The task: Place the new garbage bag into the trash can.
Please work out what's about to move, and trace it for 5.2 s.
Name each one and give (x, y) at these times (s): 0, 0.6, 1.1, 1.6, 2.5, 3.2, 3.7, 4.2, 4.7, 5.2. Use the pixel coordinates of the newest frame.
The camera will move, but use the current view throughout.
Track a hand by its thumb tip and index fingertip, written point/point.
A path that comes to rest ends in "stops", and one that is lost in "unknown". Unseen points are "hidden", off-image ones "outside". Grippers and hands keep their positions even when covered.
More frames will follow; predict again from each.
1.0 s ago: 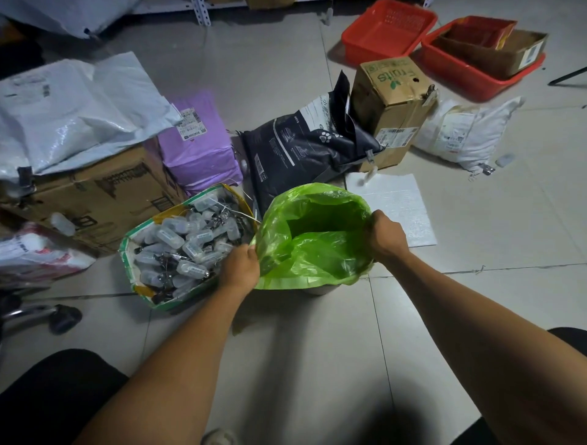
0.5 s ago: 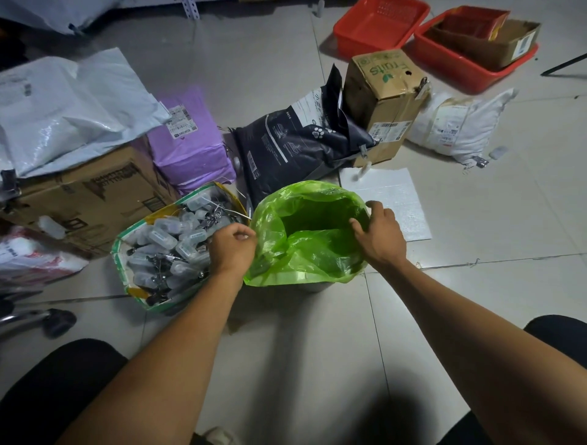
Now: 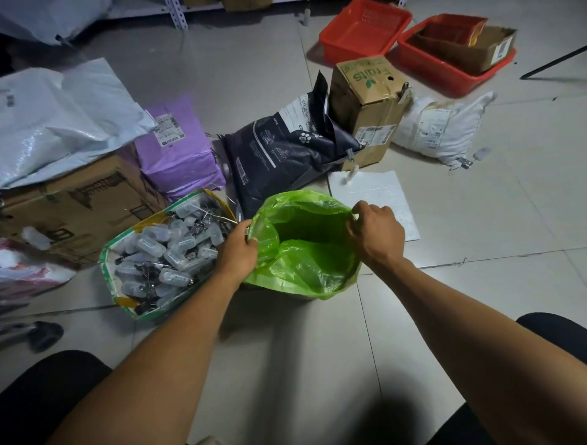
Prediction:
green plastic garbage bag: (303, 245) (310, 268) (311, 269) (311, 271) (307, 264) (321, 256) (324, 257) (323, 257) (323, 258) (314, 257)
small round trash can: (305, 254) (312, 272) (313, 271) (313, 275) (312, 269) (317, 260) stops
left hand: (254, 238)/(255, 219) (263, 234)/(270, 216) (266, 236)/(274, 216) (276, 246)/(251, 258) (274, 263)/(272, 255) (277, 289)/(274, 256) (276, 283)/(273, 243) (268, 283)/(270, 219) (266, 282)/(275, 224) (251, 262)/(264, 223)
right hand: (350, 218)/(358, 212) (343, 220)/(340, 226) (360, 216)/(356, 211) (337, 217)/(333, 219) (318, 237)/(317, 230) (281, 278)/(280, 260) (287, 292)/(282, 278) (289, 291)/(291, 266) (300, 292)/(295, 262) (311, 265)/(302, 245)

